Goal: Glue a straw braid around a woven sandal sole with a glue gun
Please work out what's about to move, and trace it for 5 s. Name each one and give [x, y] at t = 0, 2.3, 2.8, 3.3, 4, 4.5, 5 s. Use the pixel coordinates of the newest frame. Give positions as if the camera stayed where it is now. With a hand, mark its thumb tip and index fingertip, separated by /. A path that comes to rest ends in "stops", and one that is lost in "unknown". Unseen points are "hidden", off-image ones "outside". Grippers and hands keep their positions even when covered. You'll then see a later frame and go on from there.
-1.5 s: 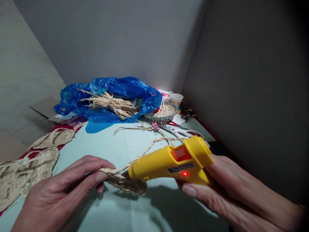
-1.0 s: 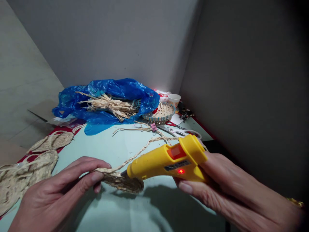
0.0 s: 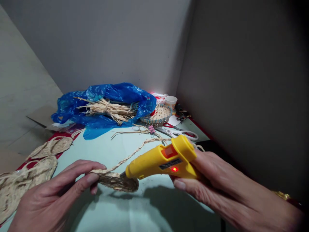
yellow hot glue gun: [167, 161] [168, 160] [168, 161] [170, 137] [146, 179] [146, 176] [146, 176]
woven straw sandal sole with braid tail: [115, 180] hidden hidden [98, 167] [100, 170] [134, 210] [130, 207]
right hand: [178, 184]/[164, 169] [184, 183]/[180, 178] [181, 180]/[176, 174] [172, 150]/[174, 162] [149, 186]/[166, 195] [154, 184]/[141, 183] [150, 191]/[145, 201]

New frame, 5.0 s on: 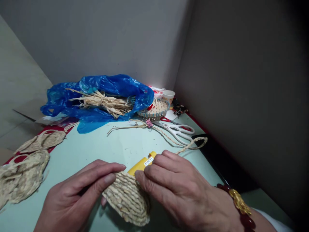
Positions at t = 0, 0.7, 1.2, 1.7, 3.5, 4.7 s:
woven straw sandal sole with braid tail: [127, 197] [119, 191] [121, 187] [126, 195] [127, 185] [128, 196]
left hand: [113, 174]/[116, 168] [110, 168]/[113, 164] [117, 168]/[120, 166] [120, 178]/[122, 176] [113, 188]/[111, 178] unknown
right hand: [147, 181]/[142, 191] [131, 207]/[134, 190] [131, 212]/[132, 178] [133, 220]/[133, 182] [148, 180]/[139, 161] [151, 186]/[137, 189]

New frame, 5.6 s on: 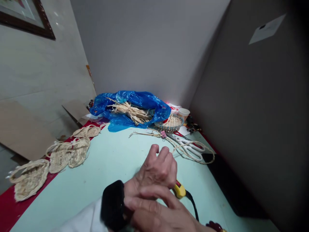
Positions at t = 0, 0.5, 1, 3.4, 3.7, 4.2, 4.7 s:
woven straw sandal sole with braid tail: hidden hidden hidden [157, 167] [155, 176] [158, 177] [147, 161]
left hand: [177, 164]/[175, 159] [172, 166]/[171, 172] [176, 168]/[175, 174] [125, 134]/[120, 134] [150, 150]/[142, 157] [163, 161]/[163, 161] [151, 146]/[148, 147]
right hand: [139, 228]/[125, 215] [131, 229]/[119, 225] [193, 167]/[195, 169] [169, 161]/[168, 165] [169, 167]/[164, 169] [167, 164]/[161, 167] [155, 164]/[155, 160]

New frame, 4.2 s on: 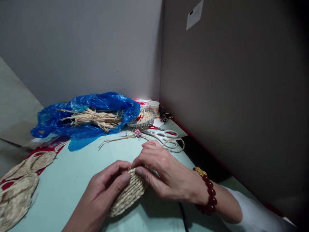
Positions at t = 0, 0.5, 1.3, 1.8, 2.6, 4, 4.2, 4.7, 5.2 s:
woven straw sandal sole with braid tail: [128, 191] [115, 176] [103, 169] [131, 170] [142, 145] [140, 145] [142, 140] [141, 142] [144, 141]
left hand: [132, 168]/[136, 167] [115, 155]/[117, 156] [103, 152]/[104, 154] [128, 166]/[136, 169] [122, 164]/[123, 160] [133, 198]/[149, 186] [118, 182]/[124, 182] [151, 212]/outside outside
right hand: [137, 171]/[133, 176] [122, 177]/[123, 170] [125, 221]/outside [131, 161]/[138, 168] [150, 133]/[152, 142] [147, 137]/[148, 142] [150, 134]/[150, 137] stops

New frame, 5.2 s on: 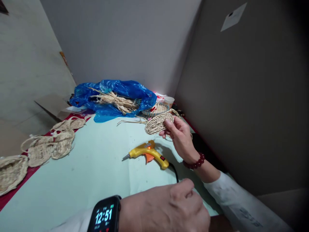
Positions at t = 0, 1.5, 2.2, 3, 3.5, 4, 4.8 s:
yellow hot glue gun: [148, 151] [148, 151] [148, 151] [147, 148] [164, 113] [167, 121] [169, 125]
woven straw sandal sole with braid tail: [160, 123] [141, 142] [128, 148] [116, 139] [113, 131] [121, 133] [127, 133]
right hand: [165, 119]/[164, 123] [150, 130]/[145, 125] [166, 112]/[160, 117] [157, 158]/[159, 157] [165, 125]/[165, 128] [172, 133]/[164, 124] [172, 138]/[165, 124]

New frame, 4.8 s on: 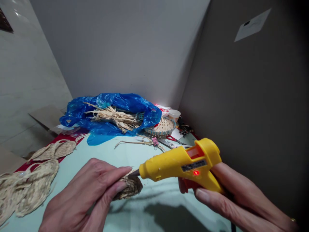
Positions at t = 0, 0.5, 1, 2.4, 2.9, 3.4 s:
woven straw sandal sole with braid tail: [127, 186] [127, 188] [125, 187] [122, 186] [120, 185] [118, 184]
left hand: [120, 181]/[134, 170] [121, 184]/[133, 171] [116, 183]/[128, 168] [112, 186]/[123, 168] unknown
right hand: [199, 193]/[181, 158] [197, 194]/[187, 187] [197, 189]/[187, 188] [200, 196]/[190, 160] [200, 198]/[184, 159] [203, 197]/[187, 172]

